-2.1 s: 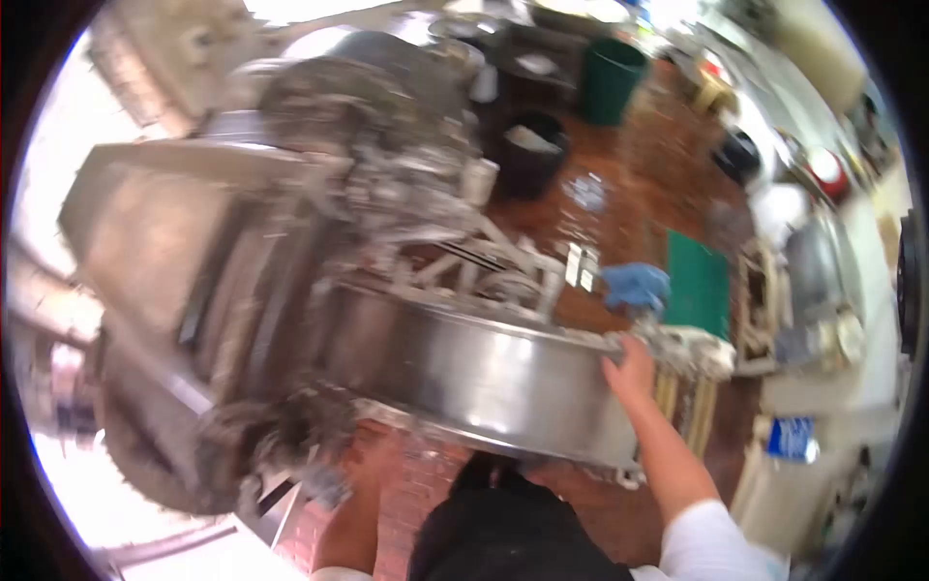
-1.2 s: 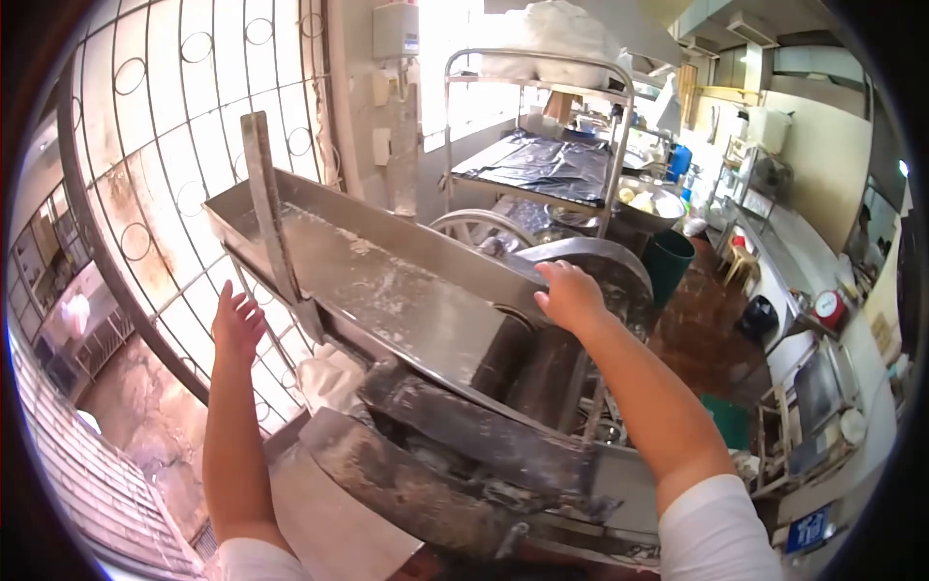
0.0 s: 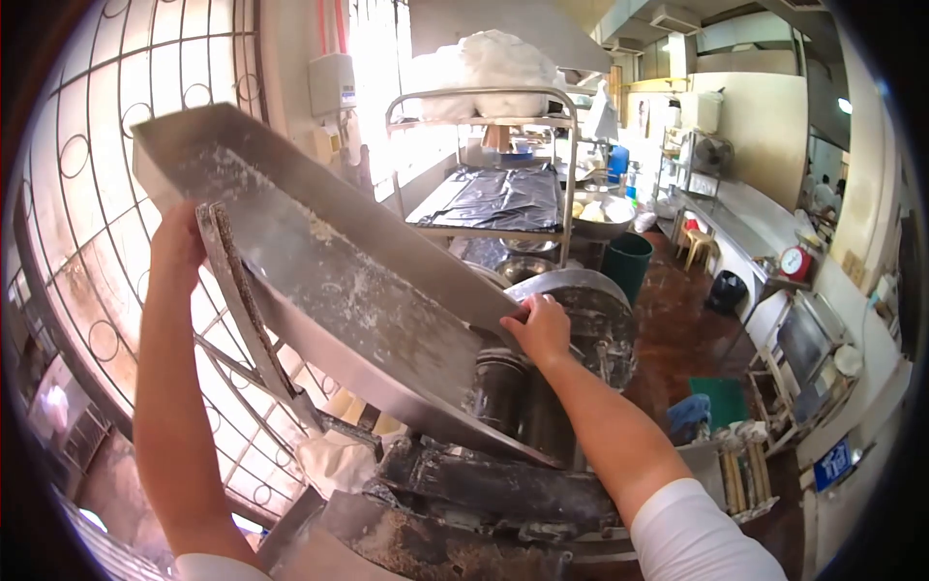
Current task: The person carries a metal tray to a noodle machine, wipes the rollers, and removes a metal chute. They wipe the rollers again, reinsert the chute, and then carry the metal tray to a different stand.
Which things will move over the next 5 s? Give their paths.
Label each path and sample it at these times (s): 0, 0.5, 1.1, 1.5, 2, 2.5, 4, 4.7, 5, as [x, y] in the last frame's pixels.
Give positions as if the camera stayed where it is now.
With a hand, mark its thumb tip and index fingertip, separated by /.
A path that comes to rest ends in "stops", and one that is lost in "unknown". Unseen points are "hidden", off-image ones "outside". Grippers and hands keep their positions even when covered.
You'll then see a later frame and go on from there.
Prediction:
long flour-dusted metal feed tray: [331, 276] [360, 248] [358, 286] [360, 336] [367, 361] [365, 359] [362, 359] [388, 367] [408, 372]
left hand: [197, 198]/[203, 202] [206, 95]/[206, 112] [194, 166]/[201, 174] [194, 277]/[189, 293] [210, 313]/[208, 328] [210, 317]/[206, 332] [212, 320]/[212, 334] [214, 326]/[223, 321] [217, 445]/[229, 447]
right hand: [508, 320]/[528, 307] [529, 315]/[549, 308] [522, 322]/[539, 313] [505, 327]/[522, 316] [489, 324]/[500, 318] [527, 387]/[529, 378] [529, 388]/[528, 388] [586, 376]/[591, 376] [722, 422]/[727, 420]

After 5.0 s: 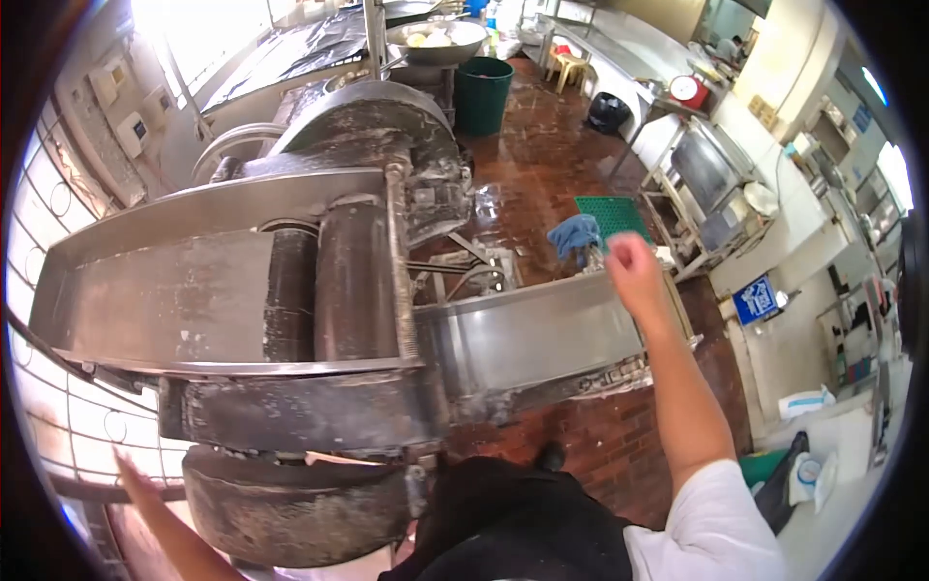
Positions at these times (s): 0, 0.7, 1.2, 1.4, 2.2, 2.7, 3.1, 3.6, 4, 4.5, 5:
long shiny metal chute: [530, 337] [530, 337] [530, 322] [577, 304] [637, 296] [668, 276] [598, 323] [559, 321] [542, 323] [499, 333] [489, 336]
left hand: [114, 454]/[128, 447] [486, 401]/[485, 413] [479, 398]/[476, 396] [522, 376]/[518, 368] [555, 301]/[563, 281] [592, 335]/[592, 323] [546, 386]/[541, 381] [529, 383]/[520, 382] [515, 382]/[513, 382] [441, 395]/[438, 401] [443, 398]/[441, 401]
right hand: [607, 259]/[615, 256] [618, 294]/[617, 280] [617, 269]/[618, 265] [633, 253]/[631, 245] [761, 273]/[763, 270] [790, 238]/[794, 235] [694, 250]/[692, 245] [659, 244]/[658, 241] [647, 240]/[646, 236] [593, 267]/[592, 263] [544, 257]/[541, 243]

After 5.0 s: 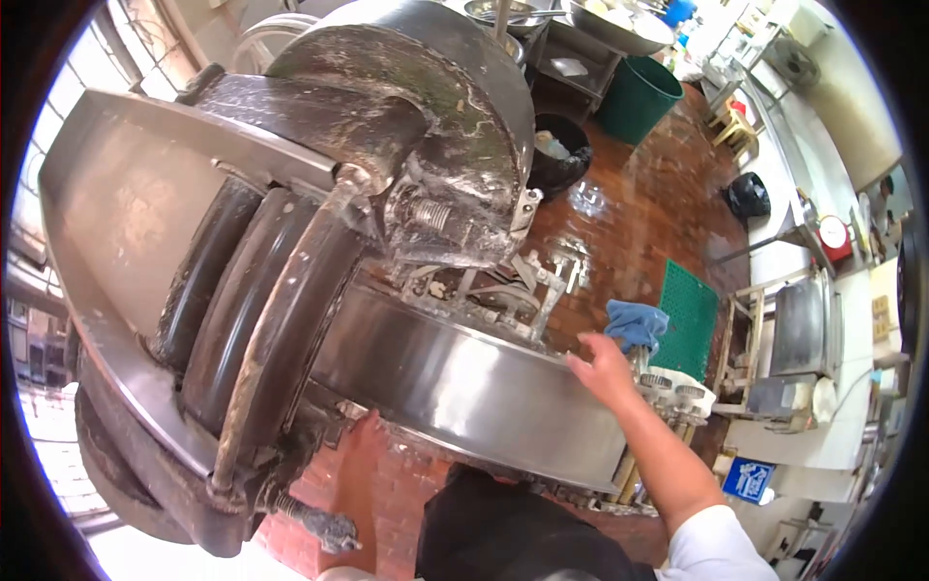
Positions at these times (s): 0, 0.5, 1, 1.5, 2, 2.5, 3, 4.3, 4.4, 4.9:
grey metal adjustment screw knob: [334, 532] [330, 530] [339, 531] [333, 510] [331, 535] [331, 543] [334, 526] [330, 527] stops
flour-crusted metal adjustment screw knob: [486, 237] [481, 239] [472, 244] [487, 239] [471, 240] [466, 246] [488, 234] [478, 227] [477, 235] [472, 229]
left hand: [375, 417]/[378, 411] [313, 557]/[349, 497] [308, 517]/[347, 472] [308, 514]/[344, 509] [310, 546]/[347, 515] [311, 533]/[347, 481] [311, 539]/[346, 504] [304, 538]/[341, 504] [309, 536]/[347, 502] [302, 545]/[343, 524]
right hand: [574, 356]/[584, 336] [490, 226]/[482, 222] [480, 269]/[492, 215] [496, 234]/[501, 230] [483, 263]/[484, 224] [481, 270]/[493, 223] [500, 222]/[494, 235] [496, 204]/[473, 233] [495, 227]/[492, 232] [489, 203]/[475, 235]

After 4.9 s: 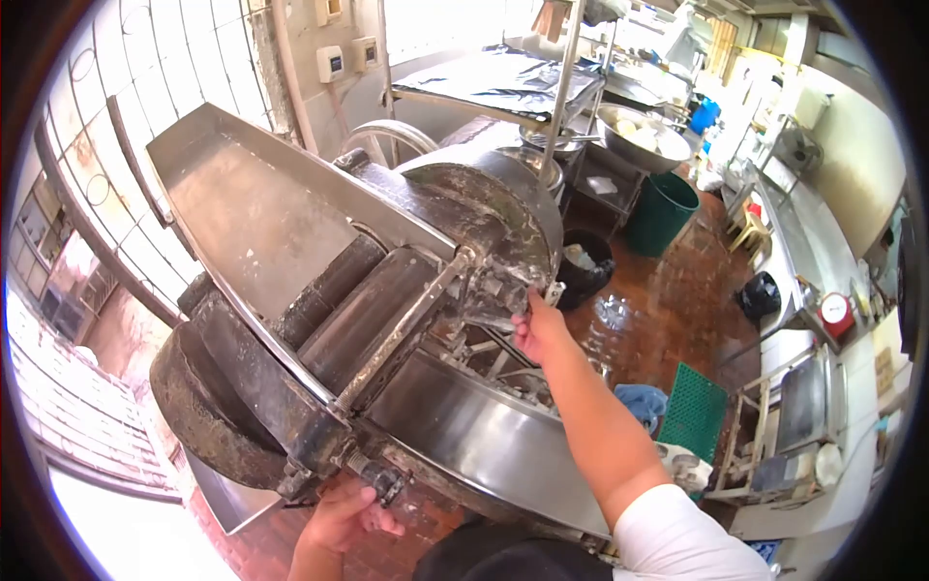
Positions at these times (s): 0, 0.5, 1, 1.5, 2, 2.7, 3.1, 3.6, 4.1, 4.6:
left hand: [364, 485]/[397, 484] [367, 466]/[405, 459] [379, 452]/[402, 474] [381, 463]/[387, 462] [381, 471]/[392, 463] [378, 460]/[412, 455] [370, 482]/[431, 466] [606, 546]/[598, 531] outside outside
right hand: [531, 285]/[521, 304] [515, 315]/[525, 287] [527, 285]/[524, 299] [519, 310]/[527, 294] [534, 309]/[528, 315] [535, 315]/[530, 322] [617, 455]/[613, 457] [670, 580]/outside outside outside

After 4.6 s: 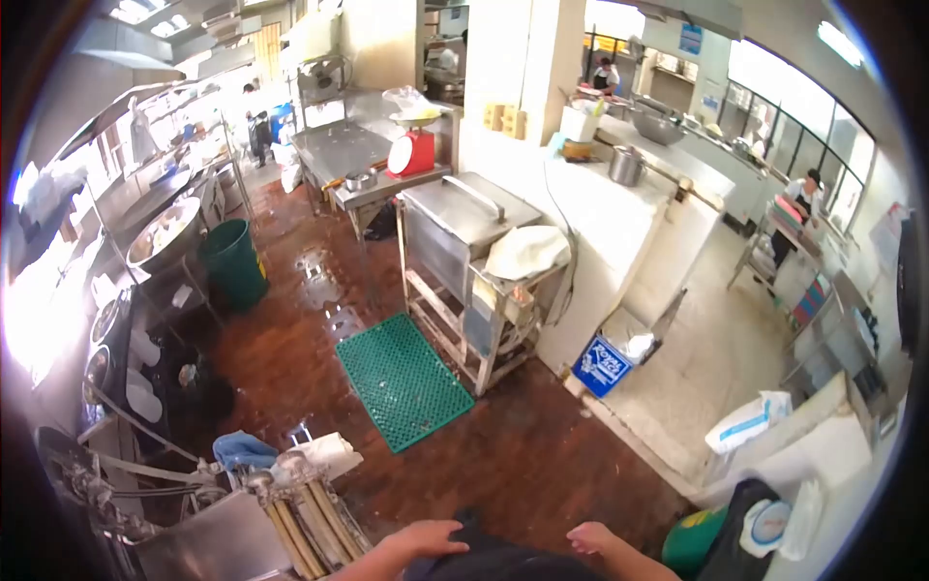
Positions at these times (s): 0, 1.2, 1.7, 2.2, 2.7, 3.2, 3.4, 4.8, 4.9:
left hand: [466, 546]/[458, 524] [350, 496]/[323, 469] outside outside unknown
right hand: [568, 536]/[569, 541] [469, 372]/[472, 373] outside outside outside outside unknown

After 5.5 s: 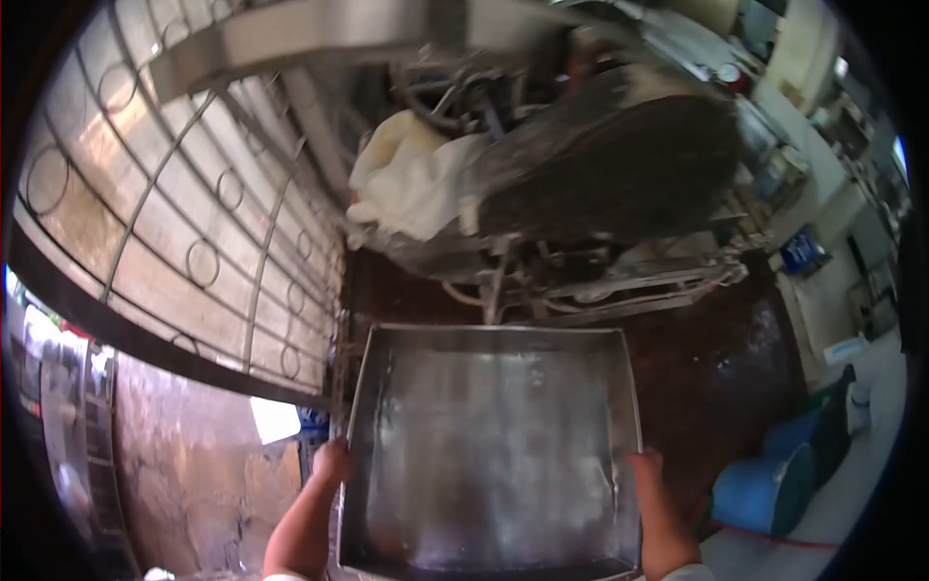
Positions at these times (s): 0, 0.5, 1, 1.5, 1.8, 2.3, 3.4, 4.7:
large square metal tray: [491, 453] [728, 439] [839, 344] [852, 299] [850, 257] [836, 209] [752, 104] [701, 75]
left hand: [352, 449]/[344, 445] [613, 440]/[596, 434] [798, 301]/[785, 303] [828, 246]/[820, 248] [823, 222]/[817, 225] [813, 179]/[808, 183] [735, 104]/[736, 112] [652, 49]/[649, 52]
right hand: [630, 453]/[635, 450] [810, 480]/[813, 482] [871, 440]/[873, 433] [882, 376]/[883, 373] [887, 316]/[888, 313] [874, 261]/[873, 262] [795, 115]/[794, 113] [747, 88]/[748, 90]

